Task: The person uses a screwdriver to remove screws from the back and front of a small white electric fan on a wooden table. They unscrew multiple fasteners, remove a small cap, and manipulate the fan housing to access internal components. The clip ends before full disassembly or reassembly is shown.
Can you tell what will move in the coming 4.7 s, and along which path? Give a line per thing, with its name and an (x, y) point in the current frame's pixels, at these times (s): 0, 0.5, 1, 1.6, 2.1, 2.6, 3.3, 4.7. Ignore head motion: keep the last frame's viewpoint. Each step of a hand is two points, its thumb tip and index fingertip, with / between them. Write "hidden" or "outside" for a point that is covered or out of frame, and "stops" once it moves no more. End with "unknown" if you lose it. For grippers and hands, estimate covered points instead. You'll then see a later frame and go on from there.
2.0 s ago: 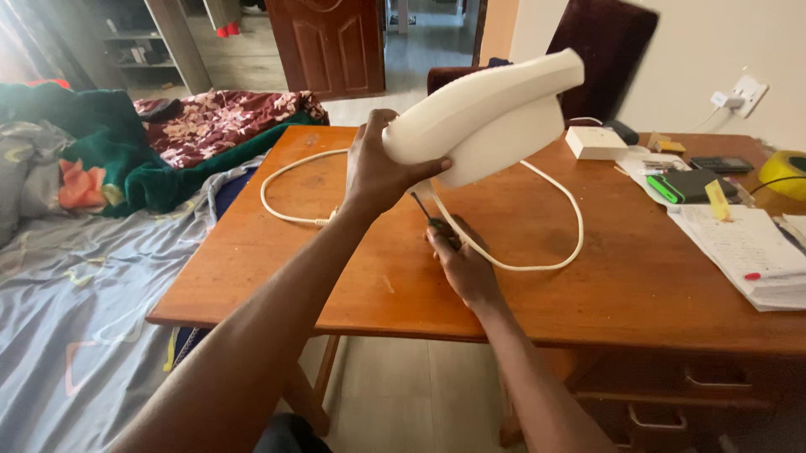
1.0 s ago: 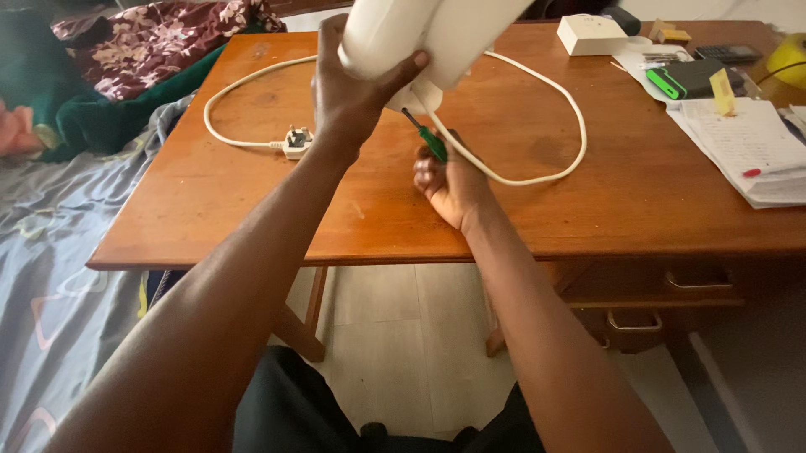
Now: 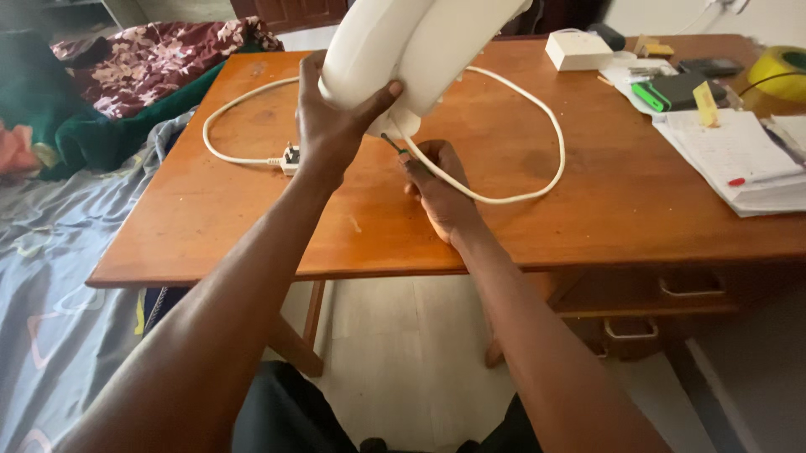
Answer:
white electric fan heater: (409, 57) (404, 55) (412, 40) (388, 22) (411, 57) (420, 73) (408, 64) (404, 68)
green-handled screwdriver: (403, 154) (410, 142) (404, 155) (426, 174) (491, 205) (476, 131) (429, 164) (408, 159)
left hand: (401, 89)/(342, 54) (411, 72)/(348, 31) (394, 89)/(333, 61) (374, 89)/(317, 75) (387, 130)/(350, 126) (405, 164)/(365, 145) (383, 156)/(339, 127) (379, 151)/(324, 127)
right hand: (403, 154)/(414, 154) (426, 144)/(427, 152) (416, 156)/(421, 169) (422, 177)/(422, 178) (504, 198)/(491, 206) (495, 144)/(478, 140) (431, 159)/(428, 167) (418, 154)/(410, 169)

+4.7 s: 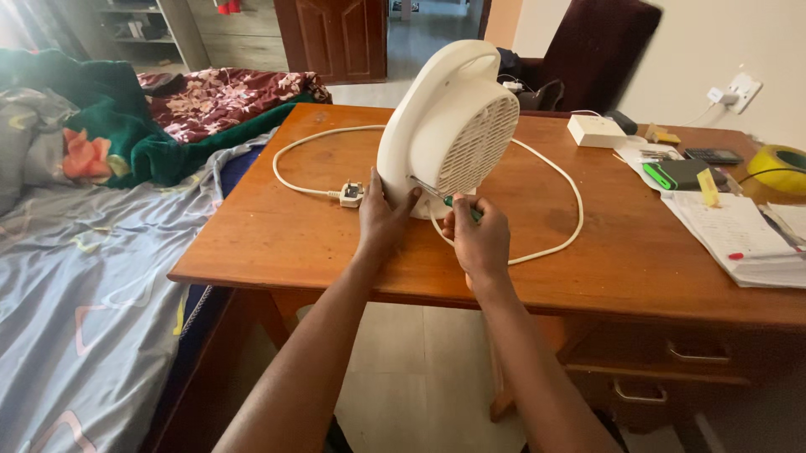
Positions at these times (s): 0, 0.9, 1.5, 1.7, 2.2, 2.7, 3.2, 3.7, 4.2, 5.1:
green-handled screwdriver: (448, 200) (432, 192) (433, 191) (434, 197) (427, 198) stops
left hand: (419, 192)/(374, 168) (419, 191)/(390, 173) (419, 191)/(387, 170) (417, 193)/(385, 172) (416, 197)/(387, 175) (418, 195)/(384, 172) (418, 195)/(387, 178) (418, 196)/(390, 179) (417, 196)/(388, 177) (411, 180)/(381, 167)
right hand: (457, 196)/(448, 209) (449, 185)/(449, 194) (452, 183)/(438, 208) (447, 186)/(431, 205) (428, 198)/(433, 206) (465, 199)/(441, 211) (436, 211)/(449, 218) (450, 201)/(445, 215) (442, 214)/(442, 208) (438, 212)/(439, 199)

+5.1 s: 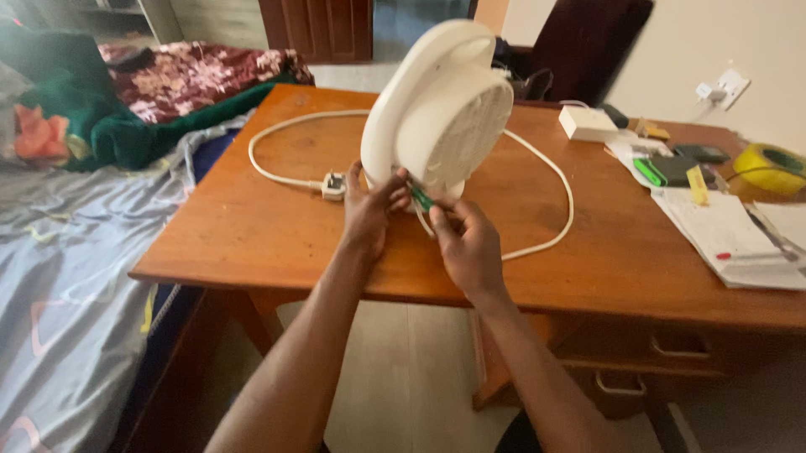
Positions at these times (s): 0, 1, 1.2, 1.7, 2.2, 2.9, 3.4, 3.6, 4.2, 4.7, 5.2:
green-handled screwdriver: (422, 198) (430, 197) (433, 196) (437, 196) (434, 196) (435, 201) (436, 199) (438, 197) stops
right hand: (432, 207)/(433, 193) (453, 200)/(435, 212) (441, 208)/(439, 205) (446, 206)/(447, 202) (452, 204)/(448, 206) (446, 216)/(453, 209) (454, 211)/(453, 209) (455, 208)/(450, 210) (455, 204)/(442, 211) (456, 213)/(451, 200) (452, 199)/(445, 195)

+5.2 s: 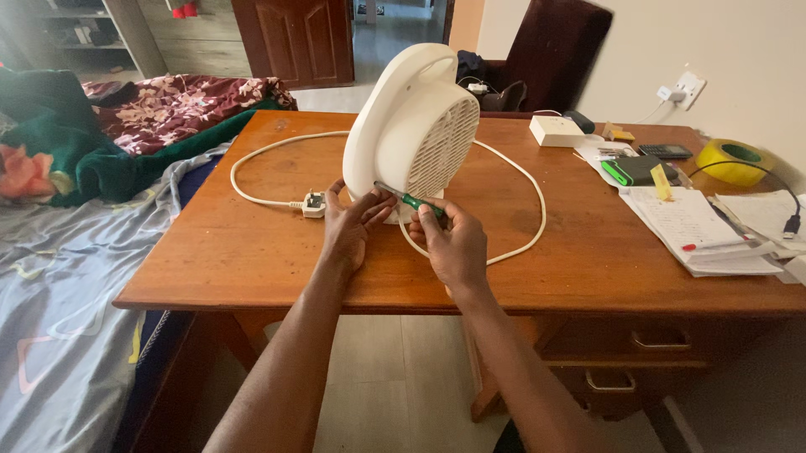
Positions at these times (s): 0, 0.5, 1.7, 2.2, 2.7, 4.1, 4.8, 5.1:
white electric fan heater: (412, 128) (410, 129) (457, 148) (446, 150) (411, 132) (411, 143) stops
green-handled screwdriver: (413, 203) (412, 206) (450, 228) (459, 234) (453, 185) (383, 241) (509, 223) (573, 221)
small metal screw: hidden hidden hidden hidden hidden hidden (491, 242) (557, 236)
left hand: (375, 188)/(347, 179) (379, 192)/(350, 177) (421, 197)/(431, 148) (411, 184)/(388, 135) (402, 201)/(355, 174) (362, 246)/(361, 243) (488, 245)/(485, 243) (557, 242)/(550, 245)
right hand: (421, 206)/(416, 203) (416, 217)/(416, 207) (466, 207)/(458, 192) (466, 198)/(446, 194) (442, 166)/(436, 175) (373, 249)/(380, 247) (492, 244)/(494, 243) (561, 240)/(560, 237)

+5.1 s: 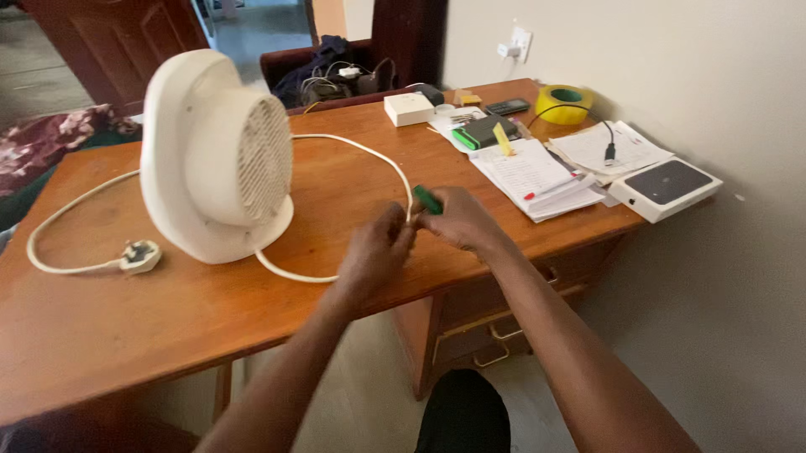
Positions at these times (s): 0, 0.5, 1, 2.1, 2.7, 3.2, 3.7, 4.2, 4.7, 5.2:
green-handled screwdriver: (427, 200) (475, 208) (487, 202) (449, 106) (477, 96) (481, 203) (509, 194) stops
small white round cap: (445, 111) (445, 111) (445, 111) (443, 118) (465, 110) (466, 198) stops
small metal screw: (411, 221) hidden hidden hidden hidden (436, 166) (457, 198) (464, 208) (464, 208) hidden
left hand: (411, 227)/(407, 231) (442, 207)/(438, 211) (434, 189)/(427, 196) (437, 130)/(434, 136) (424, 136)/(422, 136) (436, 163)/(436, 172) (459, 198)/(451, 199) (446, 192)/(447, 182) (471, 218)/(448, 184) (471, 224)/(448, 185)
right hand: (420, 222)/(421, 219) (466, 213)/(477, 223) (474, 210)/(488, 215) (437, 124)/(458, 114) (458, 124)/(481, 113) (457, 215)/(476, 184) (503, 195)/(518, 186) (508, 197)/(521, 184) (506, 196)/(520, 184) (499, 194)/(518, 188)

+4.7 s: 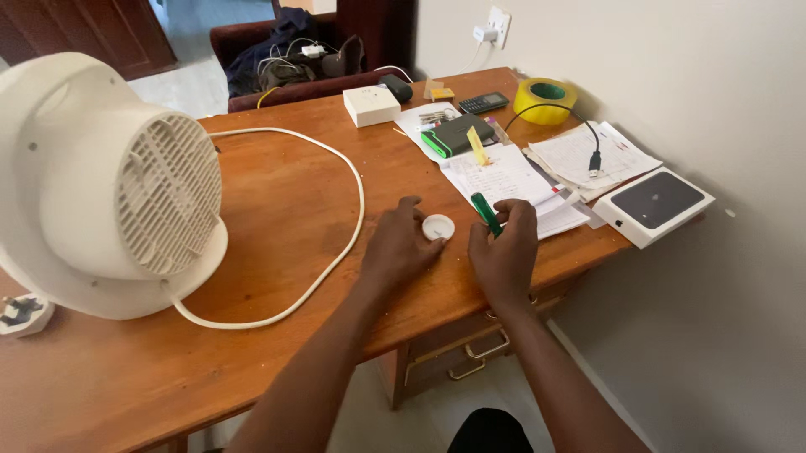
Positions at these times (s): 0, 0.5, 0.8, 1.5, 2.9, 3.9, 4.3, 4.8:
white electric fan heater: (111, 191) (111, 191) (111, 191) (145, 185) (178, 173) (167, 161) (155, 162) (152, 162)
green-handled screwdriver: (486, 214) (486, 214) (472, 215) (288, 260) (260, 260) (221, 248) (171, 221) (173, 215)
left hand: (443, 243)/(417, 201) (442, 258)/(414, 210) (309, 288)/(271, 245) (149, 278)/(82, 262) (84, 83)/(70, 69) (71, 65)/(84, 75) (38, 66)/(73, 74) (35, 62)/(66, 79)
right hand: (482, 220)/(498, 208) (474, 216)/(496, 210) (452, 212)/(470, 214) (317, 239)/(304, 254) (273, 268)/(273, 273) (206, 246)/(226, 241) (158, 229)/(193, 221) (151, 220)/(169, 211)

